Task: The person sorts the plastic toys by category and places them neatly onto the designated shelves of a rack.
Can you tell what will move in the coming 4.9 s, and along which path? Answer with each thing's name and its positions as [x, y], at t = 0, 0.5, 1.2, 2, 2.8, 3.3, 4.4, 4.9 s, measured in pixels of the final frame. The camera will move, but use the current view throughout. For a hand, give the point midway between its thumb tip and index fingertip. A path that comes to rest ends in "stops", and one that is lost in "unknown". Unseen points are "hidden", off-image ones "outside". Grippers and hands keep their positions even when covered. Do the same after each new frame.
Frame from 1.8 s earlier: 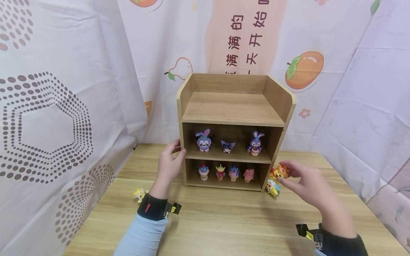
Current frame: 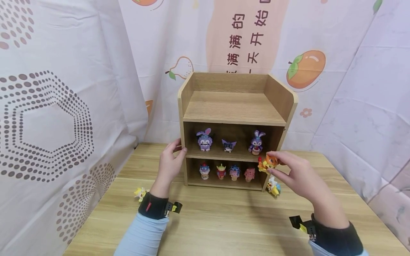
yellow figurine with orange hood: [268, 163] [270, 153] [270, 142] [271, 135] [274, 119] [272, 109] [264, 105] [264, 105]
right hand: [273, 164] [273, 154] [275, 142] [276, 135] [279, 119] [276, 107] [267, 101] [267, 101]

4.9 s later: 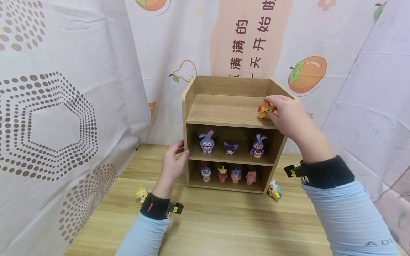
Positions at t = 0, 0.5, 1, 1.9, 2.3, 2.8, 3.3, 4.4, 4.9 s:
right hand: [269, 105] [270, 105] [269, 104] [279, 105] [282, 114] [289, 127] [297, 139] [297, 163] [289, 173]

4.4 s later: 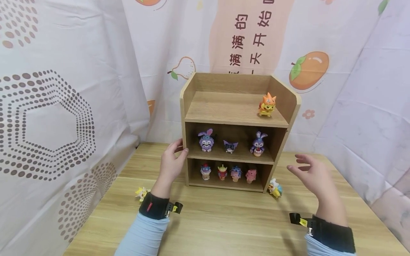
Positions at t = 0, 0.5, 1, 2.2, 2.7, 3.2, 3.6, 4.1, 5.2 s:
right hand: [298, 162] [289, 171] [284, 178] [278, 188] [281, 192] [278, 191] [278, 192] [278, 191] [282, 188]

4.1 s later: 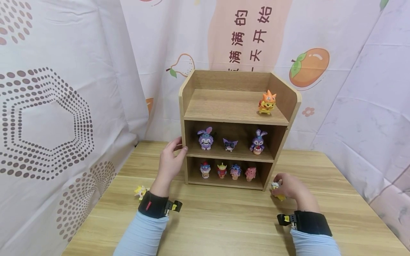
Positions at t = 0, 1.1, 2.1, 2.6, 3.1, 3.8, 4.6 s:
yellow figurine with white hood: [277, 188] [279, 186] [277, 184] [277, 183] [275, 182] [266, 179] [250, 176]
right hand: [278, 190] [282, 187] [279, 184] [278, 184] [277, 182] [268, 179] [252, 177]

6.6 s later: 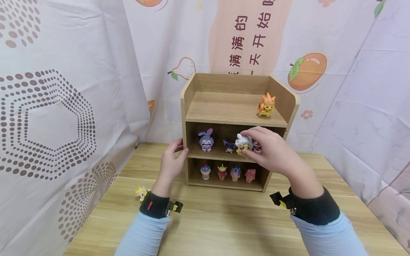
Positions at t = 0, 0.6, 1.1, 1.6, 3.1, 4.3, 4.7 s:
yellow figurine with white hood: [243, 144] [245, 131] [245, 121] [241, 111] [236, 103] stops
right hand: [246, 144] [246, 131] [246, 120] [244, 109] [238, 99] stops

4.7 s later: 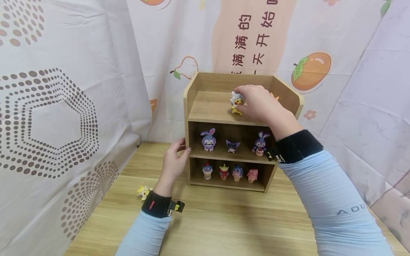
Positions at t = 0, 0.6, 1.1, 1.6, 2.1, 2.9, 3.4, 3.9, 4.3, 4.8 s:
left hand: [191, 143] [191, 143] [191, 144] [191, 143] [188, 140] [182, 143] [188, 146] [183, 151] [172, 158] [166, 178]
right hand: [239, 99] [240, 99] [240, 98] [242, 98] [257, 101] [296, 126] [299, 140] [291, 143] [287, 144] [285, 145]

